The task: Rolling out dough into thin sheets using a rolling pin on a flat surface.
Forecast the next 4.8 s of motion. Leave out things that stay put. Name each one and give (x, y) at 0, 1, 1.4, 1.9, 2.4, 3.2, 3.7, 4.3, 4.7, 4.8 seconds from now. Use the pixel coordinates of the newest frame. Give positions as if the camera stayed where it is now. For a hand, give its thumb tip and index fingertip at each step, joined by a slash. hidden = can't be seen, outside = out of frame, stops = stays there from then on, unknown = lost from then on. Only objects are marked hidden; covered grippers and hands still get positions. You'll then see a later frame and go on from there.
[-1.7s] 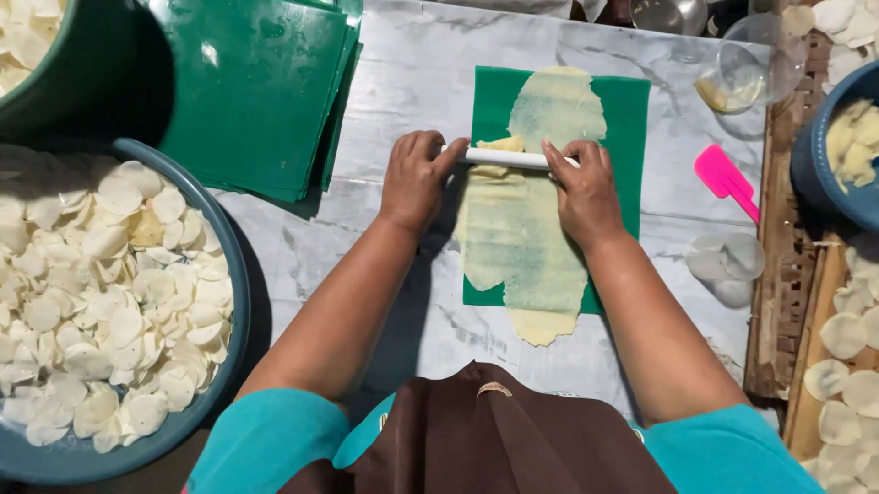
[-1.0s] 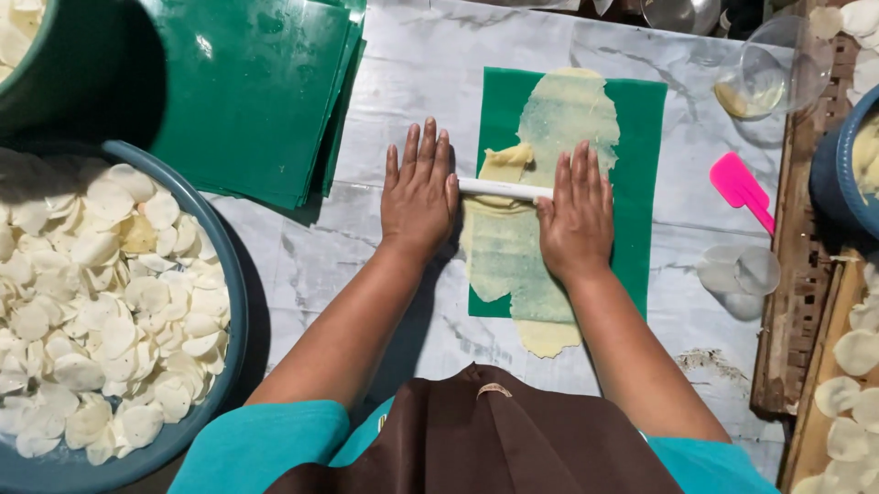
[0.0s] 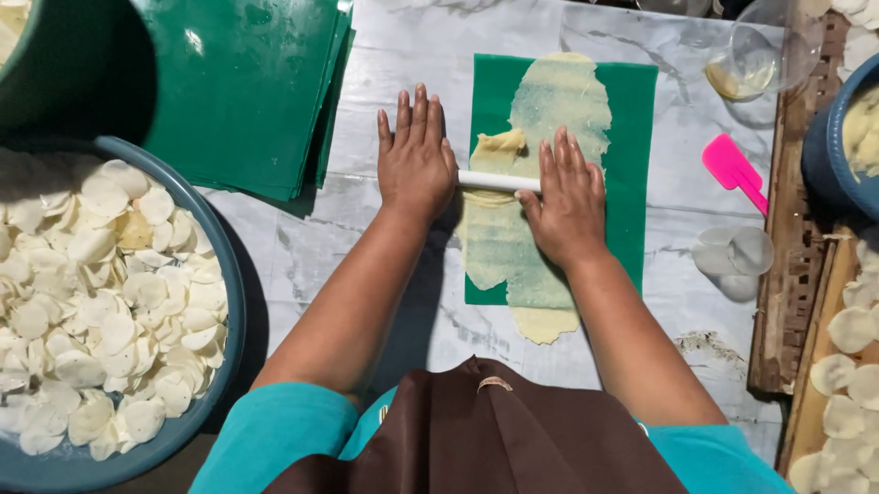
white rolling pin: (492, 181) (486, 217) (481, 237) (487, 257) (493, 304) (517, 390) (533, 294) (511, 215) (508, 248) (509, 236)
thin sheet of dough: (530, 206) (529, 192) (521, 207) (520, 212) (534, 238) (558, 261) (580, 275) (546, 264) (542, 272) (539, 271)
left hand: (448, 147)/(434, 104) (446, 203)/(429, 158) (435, 191)/(416, 146) (444, 201)/(419, 160) (450, 282)/(436, 239) (450, 388)/(460, 371) (490, 290)/(466, 249) (477, 125)/(446, 84) (471, 221)/(457, 180) (472, 197)/(457, 157)
right hand: (517, 198)/(543, 149) (528, 218)/(550, 177) (523, 200)/(538, 157) (527, 206)/(548, 165) (534, 284)/(540, 242) (585, 407)/(568, 387) (546, 322)/(579, 277) (538, 168)/(572, 118) (533, 244)/(555, 198) (534, 219)/(561, 171)

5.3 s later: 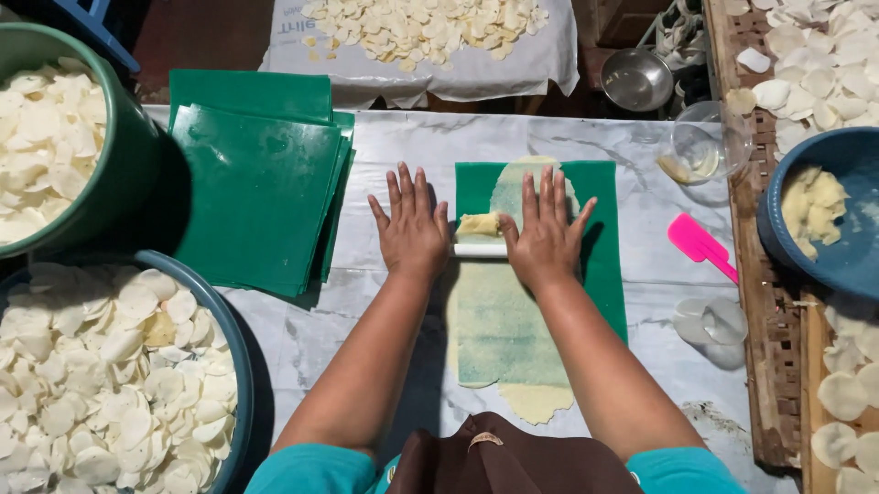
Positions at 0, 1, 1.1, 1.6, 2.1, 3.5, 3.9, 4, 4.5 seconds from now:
white rolling pin: (478, 250) (466, 243) (465, 252) (457, 257) (457, 245) (460, 217) (455, 220) (451, 206) (455, 198)
thin sheet of dough: (508, 288) (496, 279) (498, 279) (496, 277) (501, 271) (500, 260) (494, 253) stops
left hand: (446, 204)/(420, 175) (436, 209)/(411, 176) (438, 233)/(421, 198) (438, 266)/(444, 249) (432, 251)/(429, 236) (442, 213)/(420, 176) (434, 208)/(413, 176) (431, 183)/(411, 154) (430, 161)/(405, 128)
right hand: (497, 219)/(526, 177) (488, 225)/(514, 181) (491, 234)/(512, 193) (476, 229)/(476, 221) (517, 250)/(504, 226) (494, 227)/(511, 188) (488, 220)/(513, 180) (487, 195)/(511, 156) (486, 178)/(503, 135)

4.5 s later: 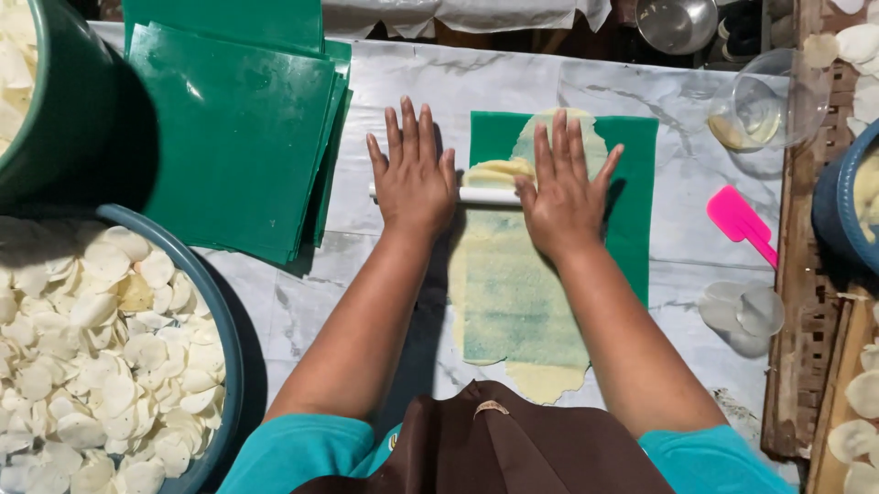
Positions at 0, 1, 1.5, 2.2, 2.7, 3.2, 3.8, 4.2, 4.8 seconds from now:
white rolling pin: (478, 195) (490, 166) (489, 196) (493, 177) (491, 222) (497, 167) (498, 156) (495, 166) (495, 146)
thin sheet of dough: (519, 258) (521, 267) (517, 270) (522, 276) (521, 299) (523, 289) (522, 281) (520, 289) (525, 275)
left hand: (452, 150)/(425, 108) (441, 100)/(417, 58) (442, 163)/(426, 117) (443, 122)/(419, 77) (448, 188)/(428, 146) (446, 126)/(431, 77) (443, 136)/(427, 89) (444, 150)/(425, 109) (445, 109)/(421, 65)
right hand: (516, 175)/(540, 124) (534, 114)/(557, 70) (528, 196)/(558, 148) (527, 153)/(561, 103) (549, 233)/(535, 209) (536, 180)/(550, 129) (548, 180)/(550, 140) (525, 184)/(558, 135) (522, 147)/(565, 98)

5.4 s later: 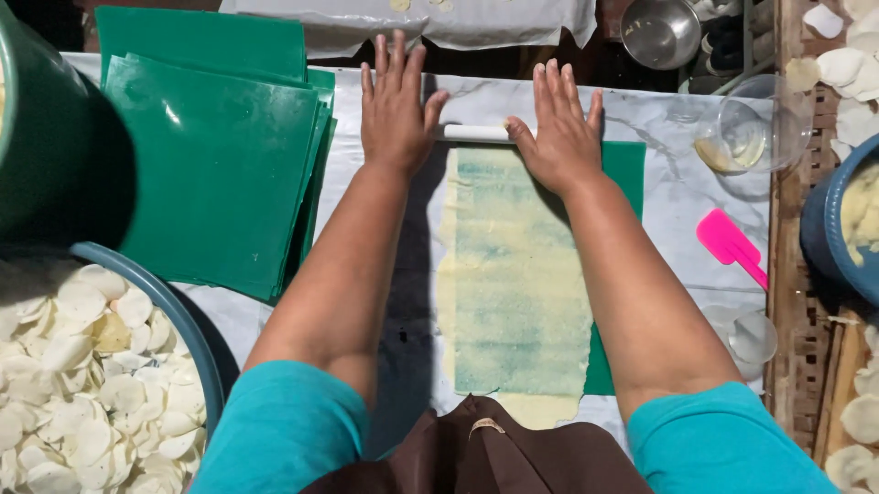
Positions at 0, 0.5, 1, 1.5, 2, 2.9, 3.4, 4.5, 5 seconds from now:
white rolling pin: (481, 133) (494, 160) (497, 272) (492, 360) (498, 339) (503, 405) (502, 409) (505, 413) (518, 415)
thin sheet of dough: (516, 277) (507, 262) (497, 243) (490, 270) (499, 276) (501, 286) stops
left hand: (442, 95)/(423, 58) (440, 175)/(435, 154) (467, 226)/(446, 186) (455, 370)/(448, 324) (469, 328)/(457, 284) (459, 409)/(462, 374) (457, 414)/(461, 380) (457, 418)/(465, 384) (467, 421)/(467, 374)
right hand: (510, 114)/(538, 65) (564, 184)/(548, 154) (532, 241)/(548, 199) (519, 394)/(540, 347) (520, 341)/(547, 298) (823, 198)/(836, 183) (823, 192)/(856, 177) outside (872, 201)/outside

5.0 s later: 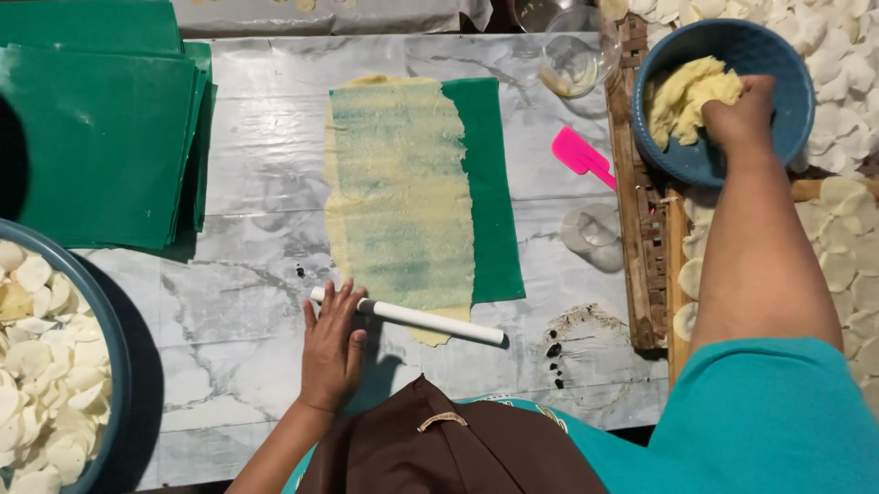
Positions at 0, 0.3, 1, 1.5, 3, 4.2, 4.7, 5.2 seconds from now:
white rolling pin: (408, 316) (385, 322) (385, 322) (385, 322) (385, 322) (419, 271) (438, 228) (435, 223)
lump of yellow dough: (714, 96) (692, 96) (707, 121) (792, 112) hidden (451, 233) stops
small clear plastic cup: (592, 229) (592, 229) (592, 229) (592, 229) (543, 227) (564, 188) stops
left hand: (362, 330)/(362, 290) (497, 240)/(490, 193) (690, 124)/(702, 76) (696, 131)/(703, 79) (492, 238)/(489, 199) (381, 268)/(386, 249) (418, 206)/(404, 176) (411, 200)/(397, 169)
right hand: (708, 103)/(737, 83) (683, 96)/(710, 78) (708, 113)/(719, 108) (800, 104)/(812, 95) (527, 240)/(548, 195) (496, 273)/(477, 252) (468, 209)/(488, 175) (463, 202)/(489, 166)

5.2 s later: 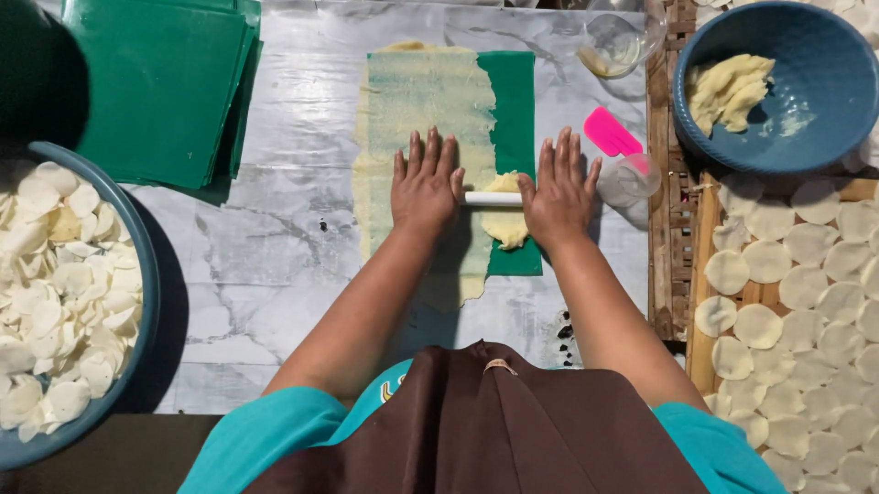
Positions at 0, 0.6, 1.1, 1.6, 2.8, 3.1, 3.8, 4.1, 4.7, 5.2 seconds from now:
white rolling pin: (492, 199) (484, 233) (485, 202) (483, 223) (479, 203) (474, 179) (481, 220) (482, 254) (480, 241) (487, 167)
left hand: (465, 175)/(452, 144) (447, 236)/(457, 210) (456, 175)/(442, 141) (447, 177)/(431, 143) (447, 163)/(430, 130) (440, 118)/(415, 76) (444, 164)/(424, 124) (448, 232)/(434, 189) (433, 241)/(438, 227) (447, 174)/(454, 150)
right hand: (517, 181)/(547, 146) (535, 247)/(542, 209) (516, 179)/(537, 142) (524, 189)/(541, 156) (510, 175)/(534, 132) (509, 131)/(539, 86) (518, 182)/(536, 139) (519, 241)/(532, 199) (553, 252)/(539, 220) (523, 189)/(542, 148)

